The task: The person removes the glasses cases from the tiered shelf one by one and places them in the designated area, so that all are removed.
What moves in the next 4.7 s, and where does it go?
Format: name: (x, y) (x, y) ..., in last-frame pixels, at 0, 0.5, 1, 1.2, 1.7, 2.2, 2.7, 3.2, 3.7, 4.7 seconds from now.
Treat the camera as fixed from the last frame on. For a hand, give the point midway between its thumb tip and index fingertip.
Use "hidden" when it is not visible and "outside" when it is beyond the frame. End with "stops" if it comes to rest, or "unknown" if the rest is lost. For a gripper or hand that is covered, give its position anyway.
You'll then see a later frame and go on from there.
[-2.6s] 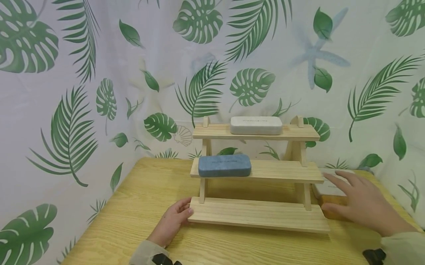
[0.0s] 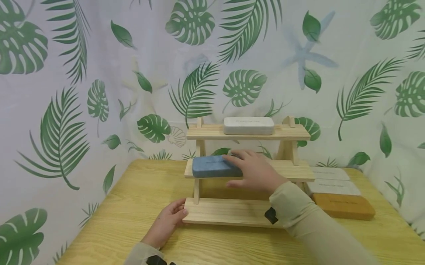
blue glasses case: (218, 166) (217, 166) (218, 166) (218, 167) (219, 168) (225, 170) (239, 175) (280, 184) (332, 199) (348, 221)
right hand: (230, 167) (219, 166) (217, 165) (217, 165) (218, 165) (224, 167) (237, 171) (275, 180) (322, 194) (339, 215)

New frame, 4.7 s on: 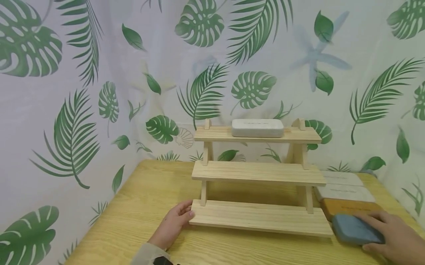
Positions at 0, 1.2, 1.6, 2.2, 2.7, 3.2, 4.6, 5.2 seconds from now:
blue glasses case: (362, 229) (358, 226) (338, 221) stops
right hand: (351, 222) (343, 214) (338, 205) (327, 188) (312, 169) (296, 156) (253, 128) (252, 132)

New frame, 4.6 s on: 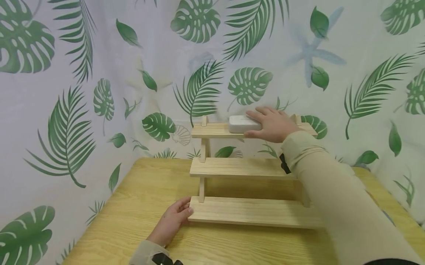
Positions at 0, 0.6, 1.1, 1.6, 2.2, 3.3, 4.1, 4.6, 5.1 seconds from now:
white glasses case: (254, 124) (255, 126) (257, 131) (265, 138) (283, 149) (321, 179) (358, 227) (362, 239) hidden
right hand: (250, 124) (249, 129) (253, 131) (261, 139) (278, 149) (314, 174) (346, 218) (351, 227) unknown

